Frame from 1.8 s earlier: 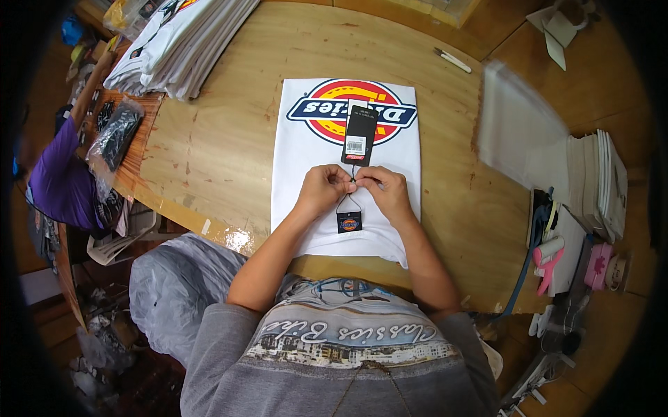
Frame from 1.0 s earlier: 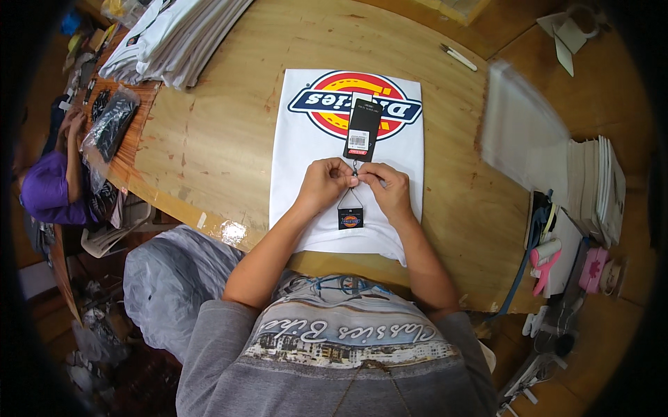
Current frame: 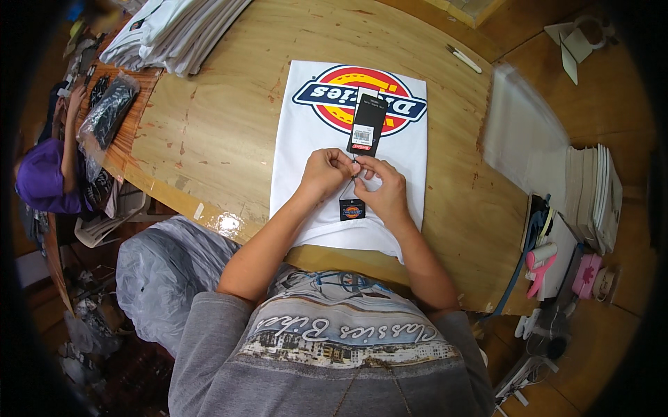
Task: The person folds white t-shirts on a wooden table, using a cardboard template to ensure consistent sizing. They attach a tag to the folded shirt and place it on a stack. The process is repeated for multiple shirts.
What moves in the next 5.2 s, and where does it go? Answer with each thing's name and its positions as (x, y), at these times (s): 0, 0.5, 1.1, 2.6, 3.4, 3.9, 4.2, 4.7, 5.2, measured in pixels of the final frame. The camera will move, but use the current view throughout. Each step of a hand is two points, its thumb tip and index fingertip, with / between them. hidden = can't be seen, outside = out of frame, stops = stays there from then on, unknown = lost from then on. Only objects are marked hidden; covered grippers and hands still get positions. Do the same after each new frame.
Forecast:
folded white Dickies shirt: (351, 154) (351, 154) (353, 162) outside stops
white sleeveless Dickies shirt: hidden hidden hidden (415, 381) (401, 347) (402, 367) outside outside outside
left hand: (357, 164)/(350, 168) (359, 158)/(349, 141) (290, 208)/(262, 192) (135, 37)/(130, 34) (336, 316)/(355, 325) (360, 335)/(370, 345) (392, 395)/(405, 405) (348, 402)/(354, 403) outside
right hand: (361, 181)/(361, 159) (362, 226)/(360, 204) (411, 235)/(419, 218) (256, 131)/(267, 94) (343, 320)/(341, 322) (352, 347)/(353, 345) (392, 406)/(400, 404) outside (317, 361)/(323, 361)

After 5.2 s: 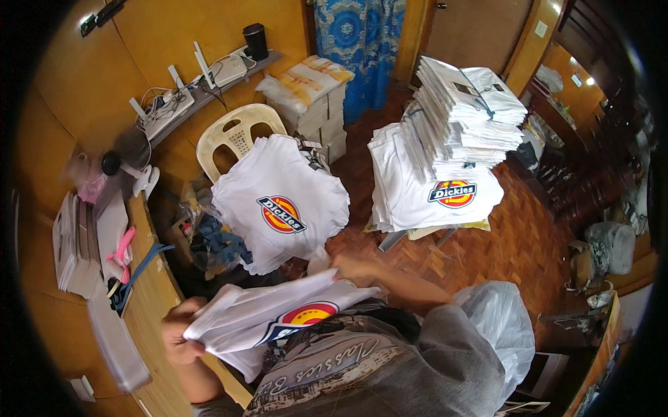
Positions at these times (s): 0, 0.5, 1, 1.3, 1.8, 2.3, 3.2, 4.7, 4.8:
white sleeveless Dickies shirt: (287, 311) (317, 243) (331, 252) (294, 242) (261, 332) outside outside outside outside
left hand: (206, 351)/(213, 331) (211, 309)/(207, 309) (245, 305)/(244, 300) (178, 318)/(176, 314) outside unknown
right hand: (337, 282)/(334, 274) (412, 123)/(407, 115) (430, 187)/(431, 185) (412, 90)/(405, 87) (268, 60)/(257, 63) (78, 125)/(72, 131) (110, 250)/(108, 249) (147, 338)/(139, 340) (140, 363)/(135, 367)

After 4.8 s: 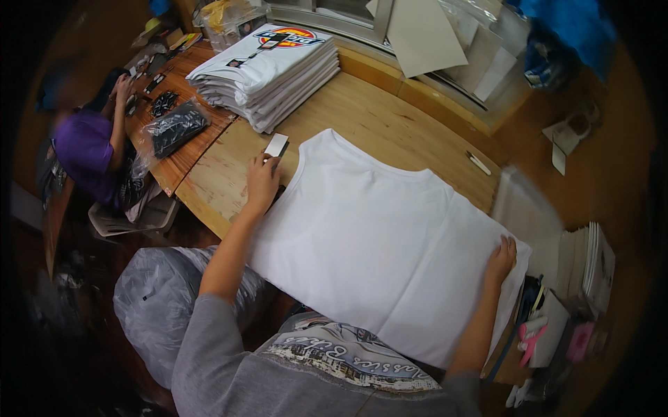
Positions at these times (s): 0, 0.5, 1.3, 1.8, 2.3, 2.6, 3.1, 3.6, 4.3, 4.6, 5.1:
white sleeveless Dickies shirt: (381, 245) (369, 230) (359, 244) (359, 244) (359, 244) (368, 244) (377, 244) (387, 247) (395, 256) stops
small white thread snips: (479, 164) (475, 164) (321, 163) (314, 167) (412, 138) stops
left hand: (281, 168)/(278, 160) (293, 152)/(290, 156) (289, 151)/(288, 153) (276, 145)/(279, 150) (191, 208)/(188, 217) (245, 170)/(245, 166) (325, 133)/(314, 132) (321, 136)/(304, 136) (318, 151)/(312, 132) (294, 206)/(293, 183) (300, 249)/(300, 225)
right hand: (499, 247)/(504, 236) (478, 172)/(482, 165) (321, 171)/(325, 162) (319, 171)/(320, 164) (415, 139)/(420, 132) (412, 162)/(412, 158) (416, 182)/(419, 174) (419, 174)/(425, 170) (499, 236)/(513, 231) (462, 274)/(479, 267) (482, 340)/(495, 337)

